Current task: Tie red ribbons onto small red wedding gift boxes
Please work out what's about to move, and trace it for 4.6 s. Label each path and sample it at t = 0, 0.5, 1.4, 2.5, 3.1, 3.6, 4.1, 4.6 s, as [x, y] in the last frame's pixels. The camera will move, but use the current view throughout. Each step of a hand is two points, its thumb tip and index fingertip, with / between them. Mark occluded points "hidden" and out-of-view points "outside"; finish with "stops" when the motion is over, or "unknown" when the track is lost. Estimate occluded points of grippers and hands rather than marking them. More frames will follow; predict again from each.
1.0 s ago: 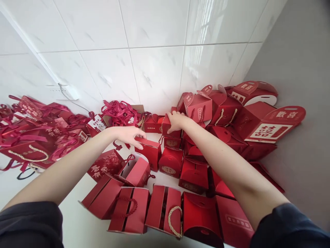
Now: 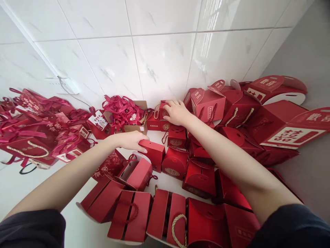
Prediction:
small red gold-emblem box: [175, 163] [173, 162] [179, 122] stops
small red gold-emblem box: [200, 178] [200, 178] [200, 178] [154, 131] [157, 132] stops
small double-happiness gift box: [206, 105] [206, 105] [206, 105] [206, 105] [192, 86] [169, 95] stops
left hand: [147, 152]/[145, 149] [148, 155]/[141, 153] [150, 156]/[147, 152] [147, 162]/[150, 150] [149, 148]/[153, 141] [146, 148]/[151, 141] [154, 151]/[146, 150] unknown
right hand: [165, 117]/[164, 109] [175, 174]/[171, 145] [183, 160]/[185, 143] [153, 132]/[148, 122] [186, 93]/[200, 68] [174, 95]/[179, 81] [206, 134]/[202, 131] [207, 143]/[198, 142]

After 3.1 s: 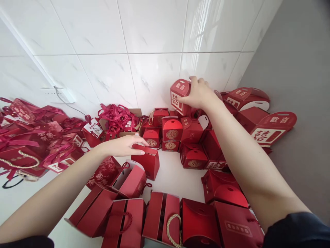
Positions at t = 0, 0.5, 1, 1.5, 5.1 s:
flat red box with window: [146, 161] [146, 160] [153, 161] hidden [165, 168]
small double-happiness gift box: [181, 96] [163, 104] stops
red box with gold lettering and cord: [194, 110] [194, 110] [194, 110] [194, 110] [143, 110]
left hand: [144, 152]/[149, 146] [142, 152]/[147, 146] [149, 155]/[141, 155] unknown
right hand: [177, 102]/[187, 81] [167, 104]/[171, 91] [196, 137]/[192, 135] [197, 146]/[189, 146] unknown

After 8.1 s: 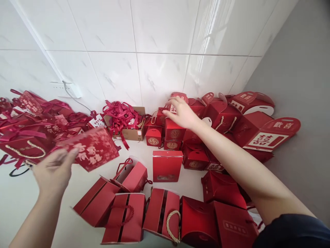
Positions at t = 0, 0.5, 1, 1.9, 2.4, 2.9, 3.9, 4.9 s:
flat red box with window: [167, 166] [167, 166] [166, 165] [167, 159] [167, 159] [167, 159] [172, 160] [167, 173]
flat red floral gift box: [92, 148] [178, 121] [198, 171] [192, 174] stops
medium double-happiness gift box: [162, 213] [162, 213] [162, 213] [164, 209] [201, 115] [212, 111] stops
double-happiness gift box with red cord: [125, 218] [125, 218] [125, 218] [125, 218] [129, 214] [133, 129] [159, 121] [159, 121]
large double-happiness gift box: [235, 225] [235, 225] [235, 225] [235, 225] [235, 225] [235, 225] [237, 229] [249, 147]
left hand: [82, 151]/[75, 150] [146, 129]/[145, 118] [159, 161]/[161, 150] outside/[133, 204] [126, 227]/[124, 241] [118, 119]/[112, 112] [177, 149]/[170, 142] [166, 174]/[165, 164]
right hand: [163, 113]/[164, 104] [186, 131]/[187, 111] [203, 168]/[204, 163] [180, 243]/[157, 176] [206, 117]/[205, 92] [215, 115]/[217, 91] outside/[225, 204] [234, 139]/[221, 118]

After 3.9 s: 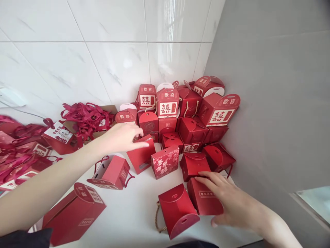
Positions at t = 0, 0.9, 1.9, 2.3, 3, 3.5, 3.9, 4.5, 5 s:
flat red box with window: [142, 155] [141, 169] [143, 174] stops
flat red floral gift box: [166, 162] [166, 162] [166, 162] [166, 162] [166, 162] [176, 177] [182, 182] [183, 178] [195, 163]
large double-happiness gift box: [206, 196] [205, 128] [196, 113] [203, 99] [199, 113] stops
medium red gold-emblem box: [195, 165] [195, 165] [195, 165] [195, 165] [192, 167] [218, 144] [173, 137] [174, 142] [174, 142]
left hand: [148, 144]/[142, 138] [140, 170]/[141, 161] [188, 136]/[183, 99] [188, 110]/[189, 101] [185, 156]/[164, 152] [171, 175]/[163, 172] [174, 166]/[173, 160] [82, 163]/[78, 150] [33, 210]/[61, 190]
right hand: [216, 221]/[196, 180] [194, 123]/[184, 107] [192, 87]/[187, 102] [202, 112]/[235, 78] [194, 181]/[189, 153] [216, 161]/[218, 123] [172, 139]/[168, 117] [195, 173]/[189, 160] [159, 165]/[152, 148]

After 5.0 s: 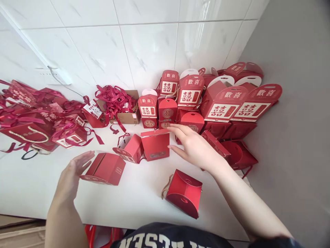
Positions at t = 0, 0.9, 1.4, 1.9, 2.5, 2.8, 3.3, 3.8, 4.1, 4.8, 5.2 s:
flat red box with window: [156, 145] [152, 167] [168, 141] [168, 141] [168, 141] [168, 141] [168, 141] [165, 141] [165, 147] stops
small double-happiness gift box: [104, 169] [104, 169] [104, 169] [128, 151] [148, 129] stops
small double-happiness box with red cord: [129, 148] [157, 130] [168, 123] stops
red emblem box with gold rope handle: [184, 193] [184, 193] [184, 193] [182, 189] [187, 161] [185, 161] [174, 180] [123, 120] [147, 111] [147, 113] [157, 107]
left hand: [77, 157]/[93, 149] [157, 140]/[156, 132] [116, 140]/[123, 127] [131, 162]/[123, 140] [148, 139]/[146, 131] [141, 141]/[140, 135] [166, 188]/[164, 156] [125, 129]/[109, 107] [145, 115]/[139, 96] [150, 125]/[142, 111] [159, 122]/[156, 112]
right hand: [173, 145]/[168, 129] [173, 162]/[166, 167] [185, 139]/[179, 133] [194, 205]/[178, 173] [199, 166]/[193, 163] [198, 173]/[193, 171] [183, 180]/[181, 181] [173, 144]/[173, 129] [175, 146]/[171, 138] [177, 149]/[174, 144] [177, 149]/[174, 144]

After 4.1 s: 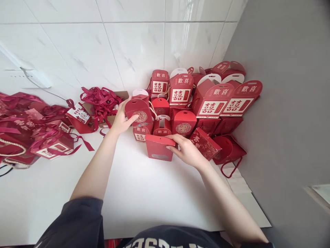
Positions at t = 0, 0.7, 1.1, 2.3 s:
red emblem box with gold rope handle: [139, 112] [139, 115] [149, 108] [157, 116]
left hand: [137, 117]/[129, 98] [143, 127]/[134, 113] [152, 123]/[149, 114] [110, 139]/[105, 135]
right hand: [170, 147]/[165, 138] [172, 149]/[169, 144] [172, 149]/[169, 144] [170, 141]/[176, 146]

